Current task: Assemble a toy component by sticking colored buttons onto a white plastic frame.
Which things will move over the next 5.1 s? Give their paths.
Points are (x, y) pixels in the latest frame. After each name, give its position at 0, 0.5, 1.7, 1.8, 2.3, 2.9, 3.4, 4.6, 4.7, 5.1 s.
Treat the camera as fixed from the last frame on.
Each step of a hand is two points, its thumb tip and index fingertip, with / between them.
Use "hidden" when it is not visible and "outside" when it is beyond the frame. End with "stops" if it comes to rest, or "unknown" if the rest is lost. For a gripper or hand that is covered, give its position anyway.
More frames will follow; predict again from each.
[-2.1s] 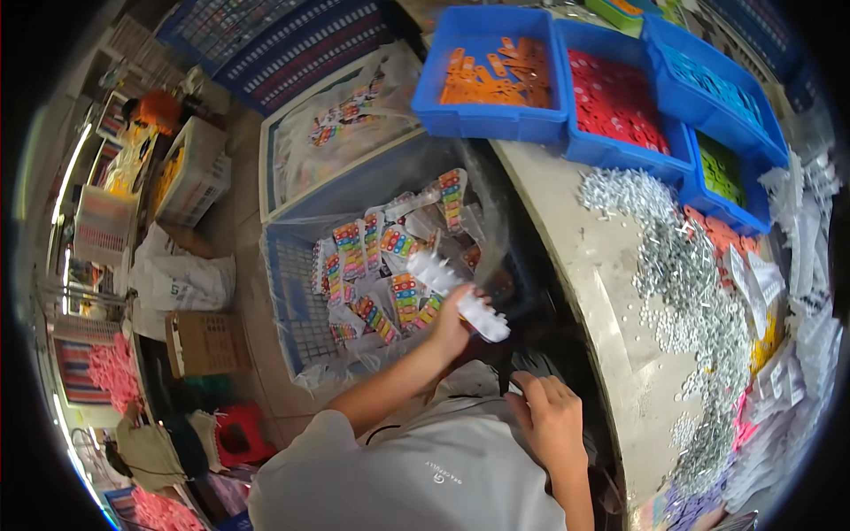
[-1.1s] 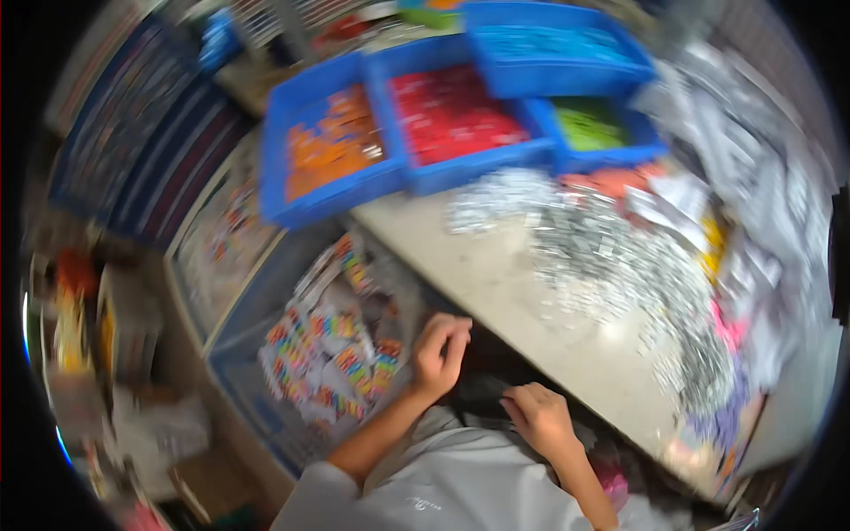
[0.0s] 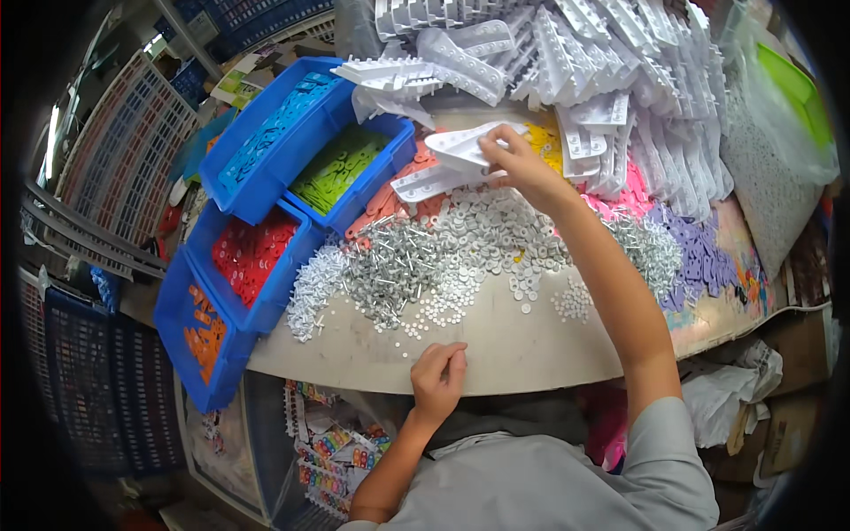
white plastic xylophone frame: (470, 145) (503, 366) (519, 319) stops
left hand: (457, 350)/(460, 346) (384, 360)/(420, 328) (491, 373)/(484, 368) (463, 352)/(460, 344) (421, 300)/(414, 300) (425, 298)/(415, 301) (416, 305)/(407, 307) (516, 294)/(511, 286) (496, 294)/(491, 285) (436, 304)/(433, 296)
right hand: (477, 148)/(484, 151) (554, 357)/(530, 330) (595, 272)/(596, 265) (602, 281)/(602, 275) (562, 318)/(564, 304) (519, 266)/(520, 250) (574, 280)/(577, 272) (601, 293)/(600, 285) (583, 298)/(583, 290) (527, 301)/(529, 296)

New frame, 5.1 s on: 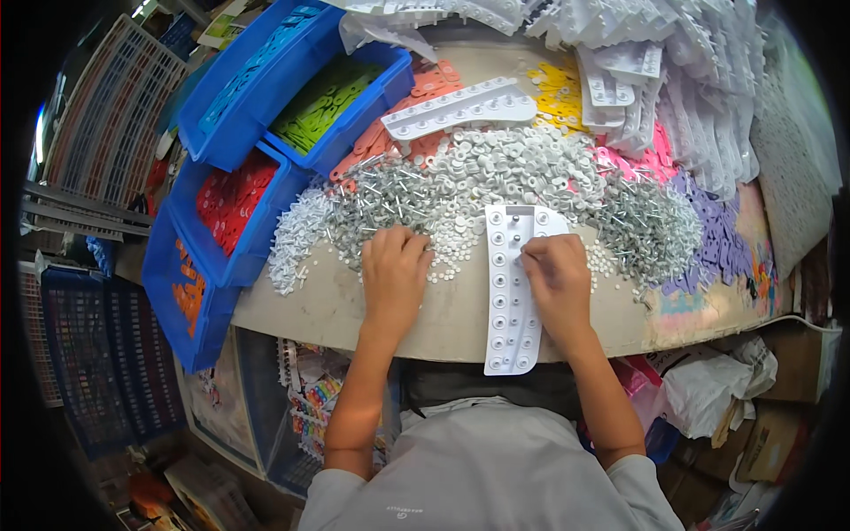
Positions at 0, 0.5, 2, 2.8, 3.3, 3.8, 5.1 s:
left hand: (428, 254)/(426, 246) (424, 250)/(422, 243) (517, 294)/(518, 281) (418, 231)/(420, 220) (418, 226)/(417, 221) (422, 230)/(418, 223) (420, 249)/(419, 226)
right hand: (530, 260)/(533, 254) (573, 241)/(577, 231) (538, 296)/(544, 291) (577, 274)/(579, 266) (593, 241)/(598, 238) (541, 314)/(536, 308) (600, 242)/(600, 230)

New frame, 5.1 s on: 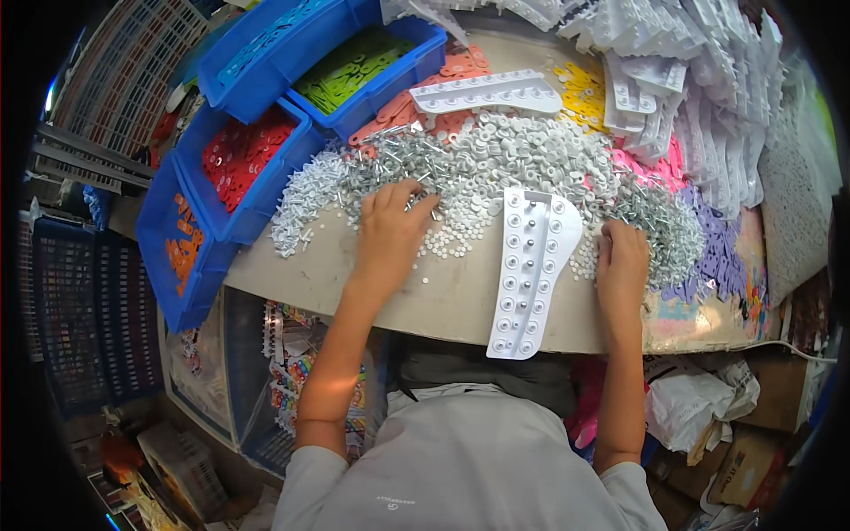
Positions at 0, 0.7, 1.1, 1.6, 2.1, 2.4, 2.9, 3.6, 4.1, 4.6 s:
left hand: (433, 224)/(435, 201) (427, 212)/(431, 203) (424, 213)/(419, 204) (516, 339)/(506, 326) (514, 365)/(512, 343) (497, 285)/(497, 275) (492, 215)/(489, 206) (496, 206)/(497, 198) (523, 202)/(521, 197) (516, 202)/(511, 197)
right hand: (608, 240)/(610, 229) (544, 324)/(549, 317) (530, 333)/(529, 327) (540, 338)/(530, 324) (542, 332)/(532, 321) (548, 316)/(550, 308) (596, 218)/(598, 214) (595, 221)/(597, 211) (572, 209)/(574, 205) (566, 209)/(567, 204)

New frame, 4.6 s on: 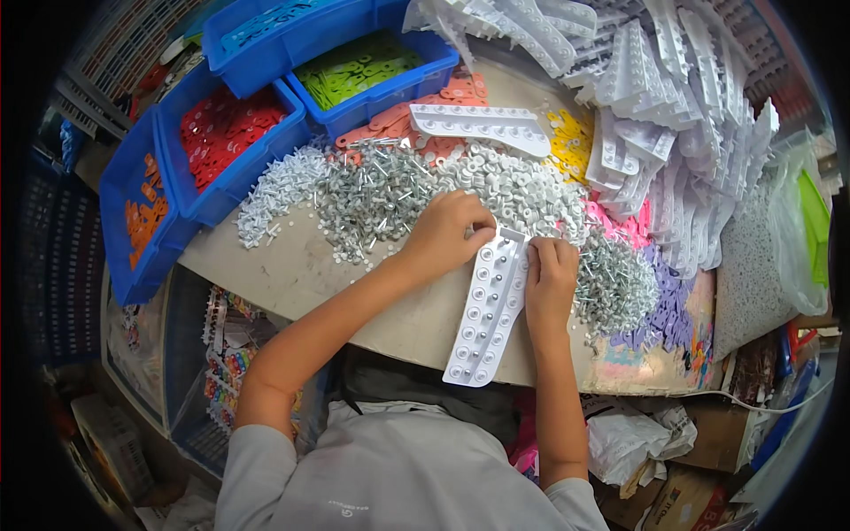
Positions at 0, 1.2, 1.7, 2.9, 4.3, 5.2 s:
left hand: (489, 235)/(484, 230) (483, 251)/(481, 246) (490, 257)/(487, 253) (461, 210)/(459, 203) (480, 273)/(473, 265) (459, 228)/(455, 220)
right hand: (535, 249)/(536, 246) (571, 260)/(571, 253) (531, 265)/(532, 263) (559, 244)/(562, 238) (520, 286)/(523, 283) (554, 264)/(553, 257)

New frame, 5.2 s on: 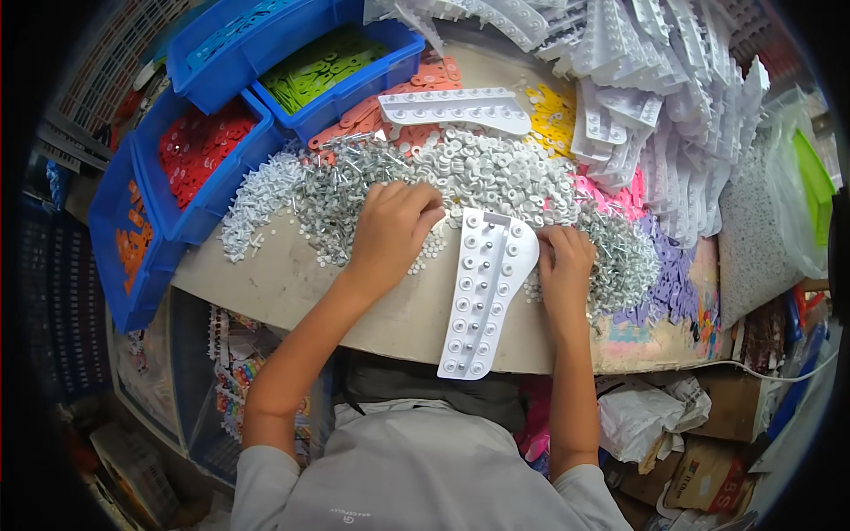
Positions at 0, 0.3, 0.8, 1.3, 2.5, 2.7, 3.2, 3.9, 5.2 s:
left hand: (440, 217)/(436, 209) (451, 248)/(452, 235) (466, 276)/(466, 270) (467, 288)/(465, 281) (432, 227)/(431, 220) (436, 225)/(433, 220) (463, 306)/(464, 299) (463, 310)/(461, 303) (437, 222)/(433, 215)
right hand: (546, 244)/(545, 237) (547, 244)/(545, 235) (543, 279)/(540, 274) (510, 290)/(511, 286) (571, 266)/(573, 262) (571, 270)/(572, 266) (539, 303)/(541, 296) (505, 315)/(507, 308) (560, 251)/(562, 245)

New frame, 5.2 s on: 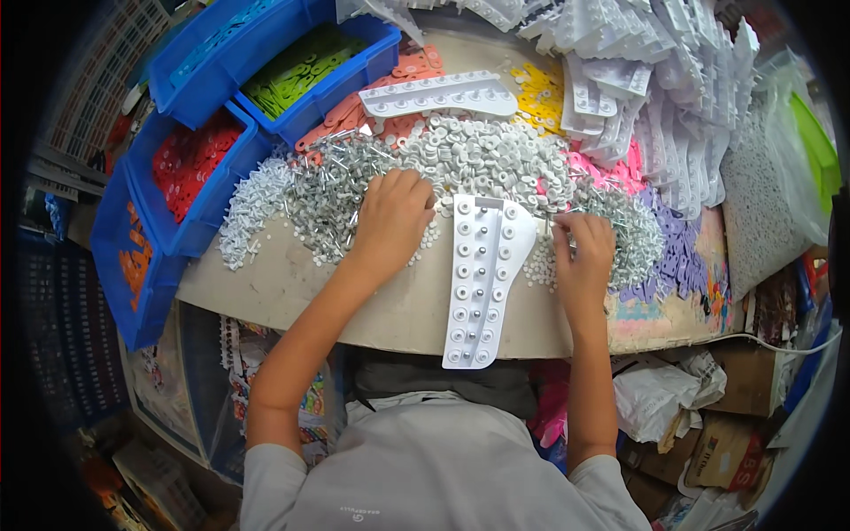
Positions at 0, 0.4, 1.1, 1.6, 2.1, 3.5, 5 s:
left hand: (430, 211)/(426, 205) (445, 260)/(444, 250) (462, 317)/(461, 312) (455, 311)/(454, 302) (426, 217)/(423, 211) (396, 279)/(404, 267) (442, 212)/(437, 206)
right hand: (559, 231)/(560, 225) (541, 210)/(542, 202) (552, 245)/(553, 239) (500, 318)/(502, 311) (529, 283)/(531, 278) (502, 340)/(501, 334) (544, 302)/(547, 296)

